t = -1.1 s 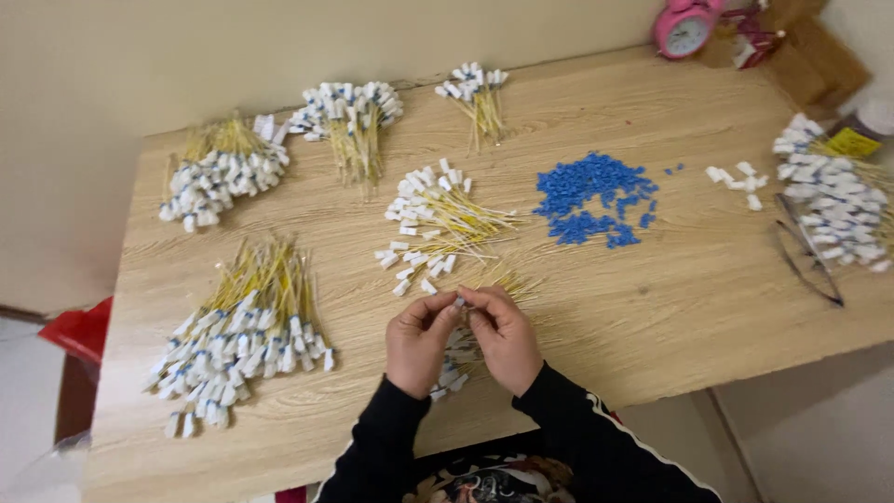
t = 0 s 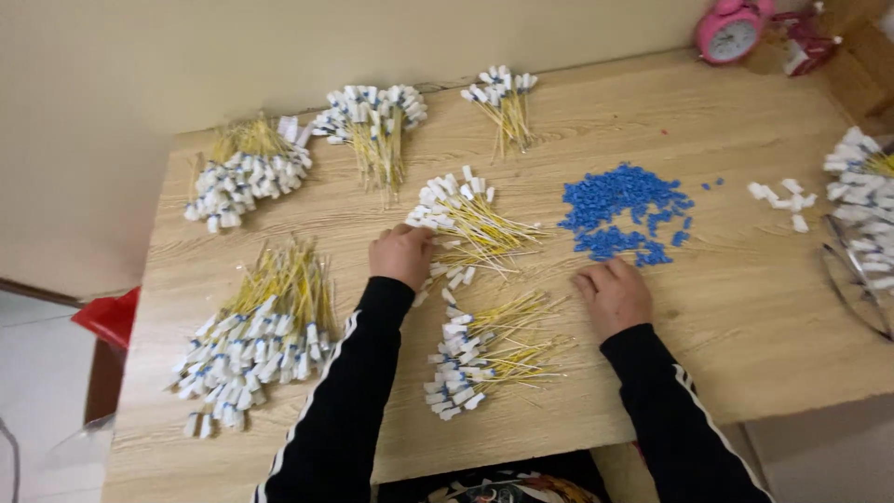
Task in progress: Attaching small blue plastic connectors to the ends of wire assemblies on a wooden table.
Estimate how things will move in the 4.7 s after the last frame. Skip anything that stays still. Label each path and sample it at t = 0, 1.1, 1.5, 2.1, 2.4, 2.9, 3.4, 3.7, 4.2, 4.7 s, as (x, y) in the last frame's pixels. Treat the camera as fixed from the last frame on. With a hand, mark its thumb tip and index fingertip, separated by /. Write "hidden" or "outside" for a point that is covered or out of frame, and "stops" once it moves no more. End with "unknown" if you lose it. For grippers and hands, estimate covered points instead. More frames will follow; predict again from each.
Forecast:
yellow wire assembly with white plug: hidden (441, 294) (492, 308) (501, 302) (500, 304) hidden hidden hidden hidden hidden
left hand: (432, 246)/(429, 236) (429, 315)/(432, 305) (478, 345)/(472, 324) (487, 342)/(486, 325) (482, 335)/(481, 319) (479, 324)/(483, 310) (445, 295)/(449, 283) (447, 261)/(446, 243) (451, 256)/(450, 245) (452, 255)/(449, 245)
right hand: (574, 280)/(581, 273) (551, 294)/(547, 291) (484, 325)/(483, 324) (496, 321)/(491, 316) (498, 326)/(490, 313) (534, 301)/(532, 293) (589, 265)/(588, 256) (590, 270)/(587, 258) (587, 265)/(593, 260) (562, 277)/(560, 279)

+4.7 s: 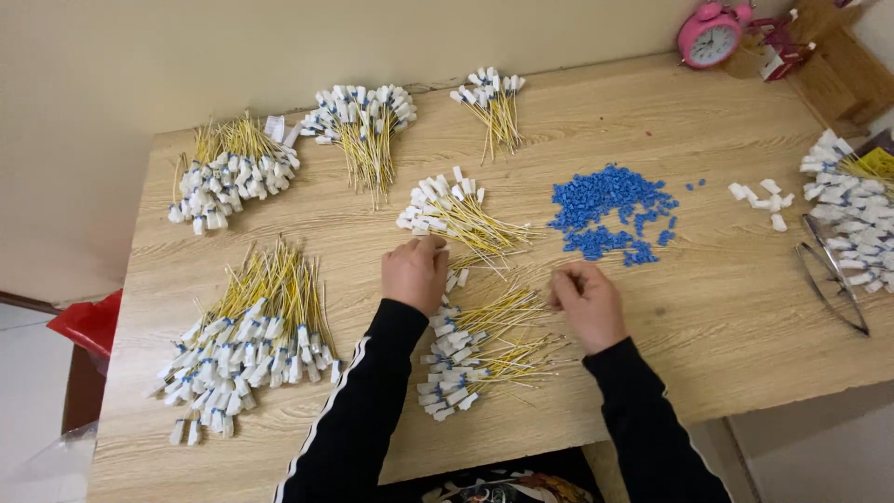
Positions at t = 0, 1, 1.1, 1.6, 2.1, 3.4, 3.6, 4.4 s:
yellow wire assembly with white plug: hidden hidden hidden (442, 213) (456, 252) (477, 320) (478, 320) (487, 323)
small blue plastic connector: hidden (514, 291) (516, 288) (512, 287) (498, 299) (489, 320) (488, 320) (483, 325)
left hand: (445, 257)/(442, 247) (419, 205)/(424, 188) (420, 202)/(433, 185) (427, 209)/(427, 196) (420, 240)/(417, 228) (450, 331)/(457, 318) (451, 332)/(456, 318) (465, 334)/(469, 320)
right hand: (554, 278)/(553, 280) (520, 289)/(510, 279) (521, 285)/(511, 277) (517, 282)/(507, 275) (504, 297)/(495, 286) (486, 328)/(486, 311) (490, 324)/(487, 311) (485, 332)/(480, 320)

